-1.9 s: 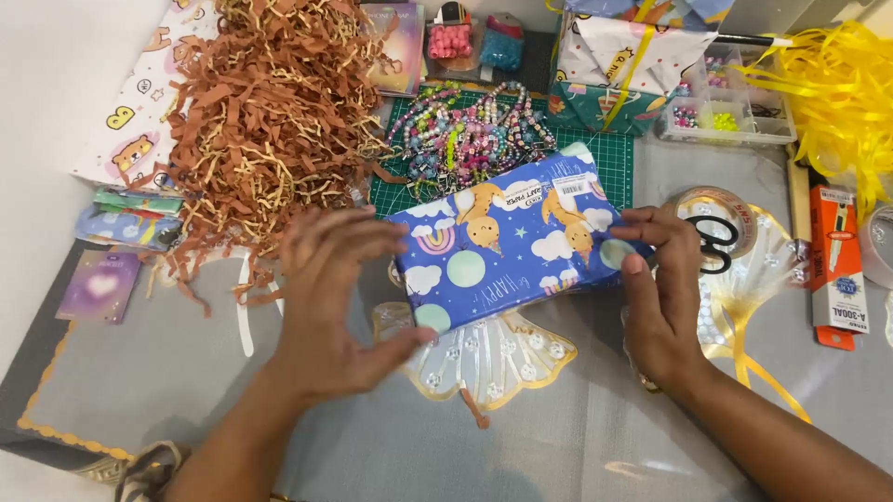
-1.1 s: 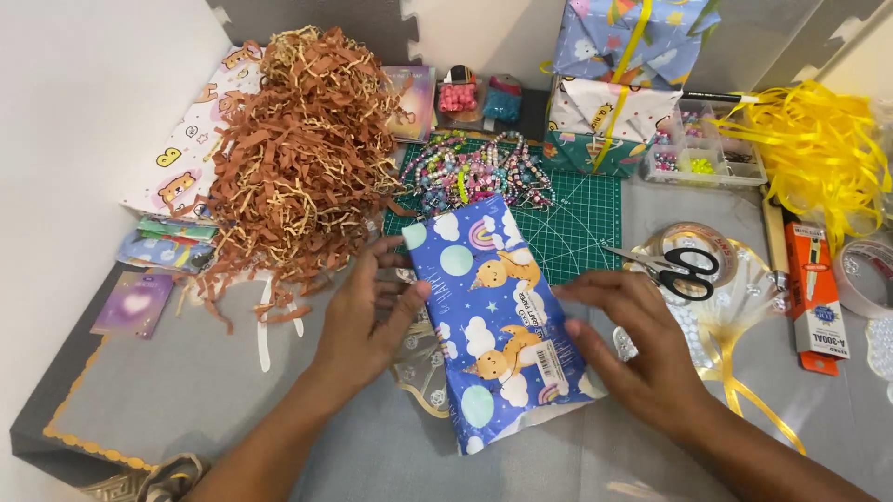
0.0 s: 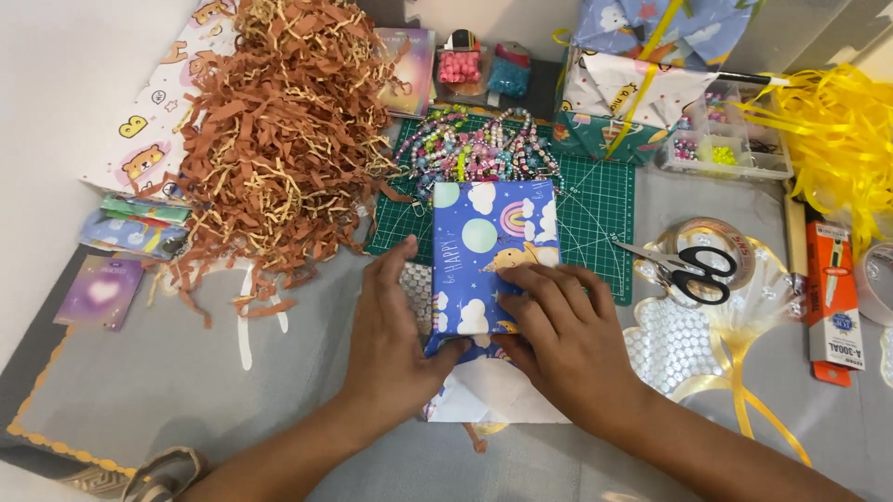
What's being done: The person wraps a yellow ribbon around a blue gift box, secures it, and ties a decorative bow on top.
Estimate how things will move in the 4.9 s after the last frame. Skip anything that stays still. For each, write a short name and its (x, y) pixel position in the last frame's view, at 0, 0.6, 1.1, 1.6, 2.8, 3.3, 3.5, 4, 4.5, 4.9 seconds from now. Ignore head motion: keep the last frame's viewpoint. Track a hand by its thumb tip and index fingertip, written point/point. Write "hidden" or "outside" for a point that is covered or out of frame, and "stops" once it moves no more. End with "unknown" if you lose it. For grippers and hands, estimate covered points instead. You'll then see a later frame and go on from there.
gift box in blue patterned wrapping paper: (495, 268) (494, 256) (498, 256) (495, 255) (497, 253) (500, 249) (499, 248) (499, 243) (501, 245) (505, 246)
left hand: (464, 338)/(409, 246) (445, 329)/(411, 276) (429, 360)/(405, 352) (423, 359)/(433, 358) (470, 322)/(388, 229) (475, 314)/(436, 262) (474, 315)/(430, 256) (461, 315)/(419, 244) (463, 315)/(395, 234) (459, 317)/(399, 241)
right hand: (493, 330)/(508, 305) (492, 373)/(468, 343) (489, 390)/(458, 345) (493, 383)/(457, 345) (541, 386)/(480, 354) (501, 397)/(462, 358) (489, 401)/(469, 354) (494, 399)/(479, 348) (496, 396)/(476, 357) (499, 382)/(459, 330)

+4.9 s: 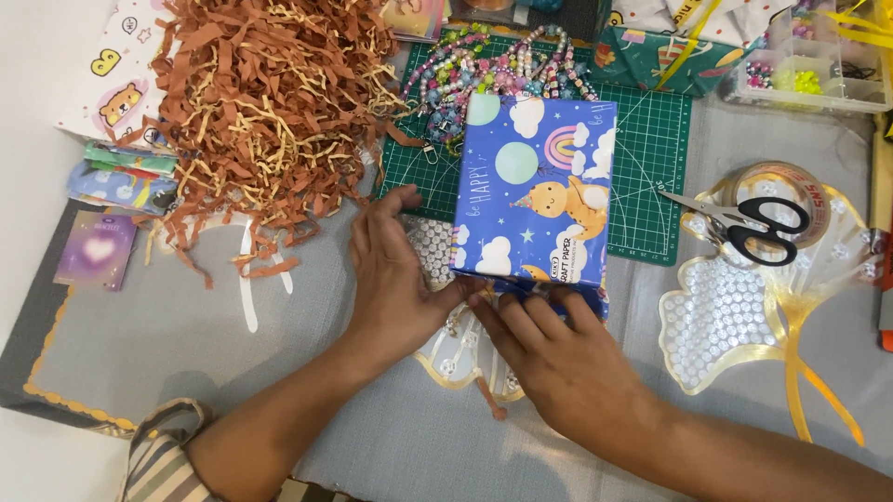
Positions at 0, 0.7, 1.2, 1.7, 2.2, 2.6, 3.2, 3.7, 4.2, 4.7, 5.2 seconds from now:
gift box in blue patterned wrapping paper: (536, 199) (537, 197) (544, 195) (544, 194) (541, 195) (542, 201) (525, 181) (524, 179) (520, 178) (521, 180) (488, 180)
left hand: (480, 280)/(412, 194) (468, 305)/(429, 288) (263, 181)/(269, 171) (489, 405)/(502, 383) (252, 207)/(249, 131) (535, 390)/(524, 305) (522, 360)/(507, 284) (531, 372)/(514, 285) (541, 414)/(509, 320) (538, 405)/(524, 328) (530, 391)/(514, 334)
right hand: (524, 350)/(480, 296) (535, 386)/(510, 353) (536, 378)/(502, 340) (540, 375)/(529, 368) (529, 373)/(501, 335) (621, 341)/(559, 330) (603, 255)/(617, 272) (586, 285)/(548, 265) (540, 279)/(563, 269) (548, 291)/(544, 281) (521, 293)/(526, 275)

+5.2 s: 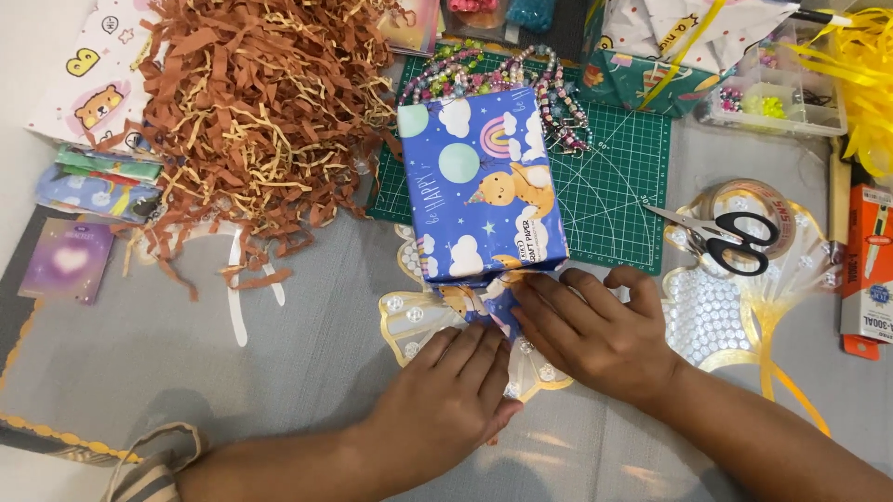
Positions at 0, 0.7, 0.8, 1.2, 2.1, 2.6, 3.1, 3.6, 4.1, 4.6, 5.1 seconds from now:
gift box in blue patterned wrapping paper: (481, 195) (482, 193) (483, 193) (476, 198) (467, 199) (470, 199) (462, 191) stops
left hand: (524, 402)/(507, 346) (509, 385)/(515, 336) (506, 382)/(515, 334) (525, 388)/(484, 353) (522, 379)/(518, 290) (529, 392)/(512, 296) (497, 362)/(479, 299) (458, 348)/(436, 288) (453, 332)/(452, 281) (464, 344)/(448, 280) (468, 347)/(447, 285)
right hand: (515, 306)/(520, 288) (510, 306)/(514, 292) (513, 305)/(513, 290) (578, 272)/(580, 281) (533, 277)/(546, 248) (527, 280)/(562, 264) (504, 317)/(500, 303) (507, 318)/(474, 282) (483, 356)/(468, 281) (502, 333)/(477, 277) (526, 321)/(502, 270)

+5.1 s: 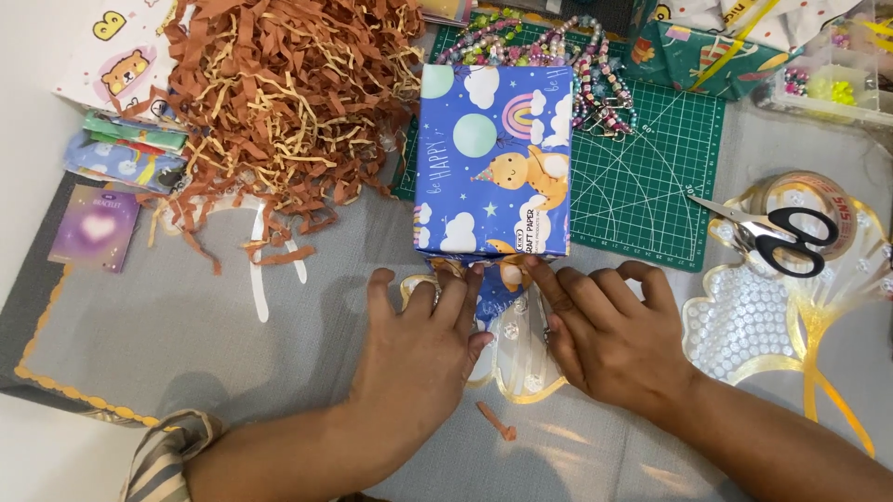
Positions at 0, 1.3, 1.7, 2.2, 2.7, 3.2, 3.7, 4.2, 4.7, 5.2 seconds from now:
gift box in blue patterned wrapping paper: (494, 169) (488, 168) (490, 168) (502, 211) (500, 213) (503, 212) stops
left hand: (489, 334)/(471, 269) (493, 338)/(473, 317) (484, 320)/(475, 338) (507, 371)/(486, 371) (479, 439)/(478, 314) (484, 348)/(475, 329) (483, 355)/(476, 326) (486, 400)/(464, 374) (486, 378)/(473, 383) (491, 355)/(495, 346)
right hand: (553, 311)/(530, 257) (520, 321)/(504, 276) (521, 319)/(505, 276) (530, 340)/(520, 320) (533, 366)/(514, 320) (518, 376)/(489, 351) (501, 382)/(505, 369) (518, 362)/(507, 355) (516, 358)/(498, 345) (519, 347)/(534, 346)

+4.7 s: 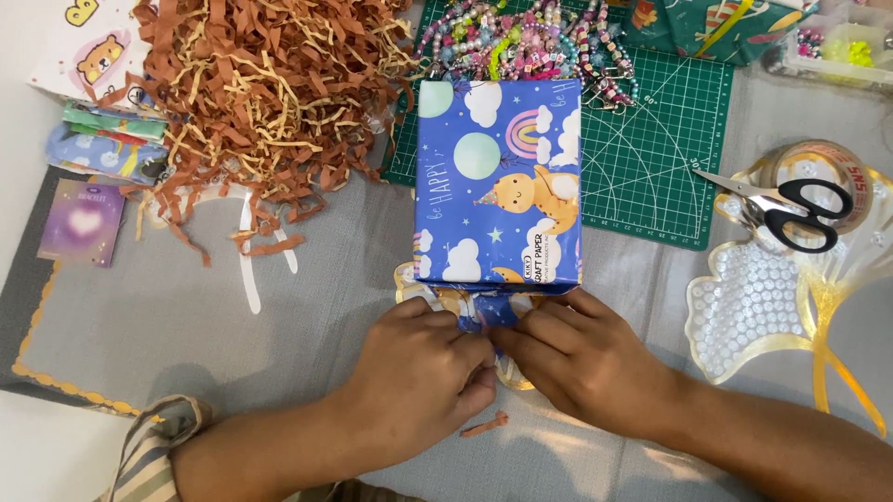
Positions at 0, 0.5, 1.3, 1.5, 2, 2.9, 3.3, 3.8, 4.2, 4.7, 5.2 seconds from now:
left hand: (484, 365)/(471, 371) (486, 343)/(490, 335) (495, 322)/(503, 294) (497, 327)/(498, 320) (486, 329)/(497, 331) (498, 322)/(499, 318) (509, 333)/(500, 336) (510, 337)/(501, 340) (507, 334)/(500, 344) (513, 351)/(503, 347) (504, 337)/(493, 340)
right hand: (514, 345)/(495, 332) (516, 335)/(531, 333) (530, 333)/(517, 309) (528, 330)/(521, 320) (524, 339)/(528, 328) (540, 335)/(539, 332) (519, 343)/(536, 343) (526, 346)/(535, 345) (530, 349)/(540, 351) (542, 355)/(555, 364) (570, 321)/(589, 348)

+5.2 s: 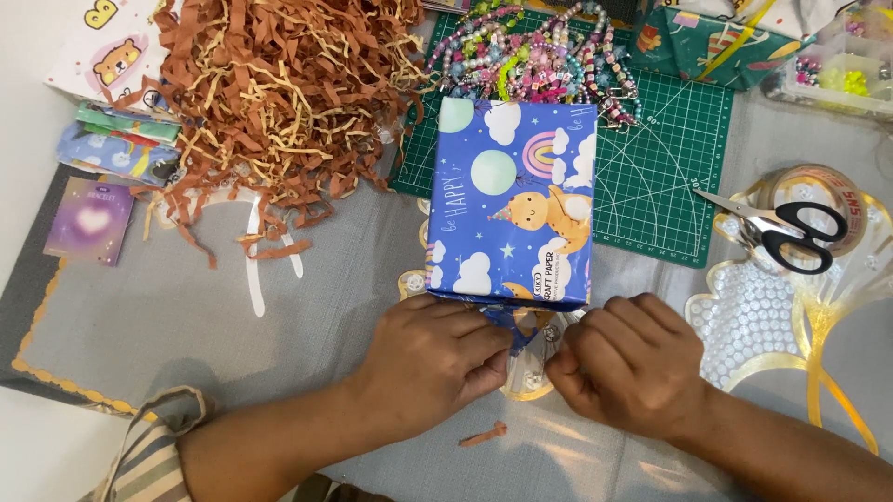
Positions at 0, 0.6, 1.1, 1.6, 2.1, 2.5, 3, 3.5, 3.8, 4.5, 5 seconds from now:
left hand: (505, 347)/(495, 349) (538, 366)/(539, 345) (506, 367)/(522, 346) (370, 246)/(350, 266) (362, 302)/(339, 310) (381, 324)/(380, 328) (459, 397)/(492, 383) (495, 402)/(509, 403) (501, 394)/(516, 398) outside/(497, 479) (491, 471)/(485, 469)
right hand: (572, 334)/(590, 360) (537, 363)/(543, 347) (542, 375)/(532, 371) (569, 312)/(575, 288) (556, 320)/(569, 279) (533, 343)/(520, 347) (505, 414)/(512, 382) (512, 424)/(517, 409) (524, 390)/(531, 399) (507, 483)/(494, 480) (509, 420)/(506, 415)

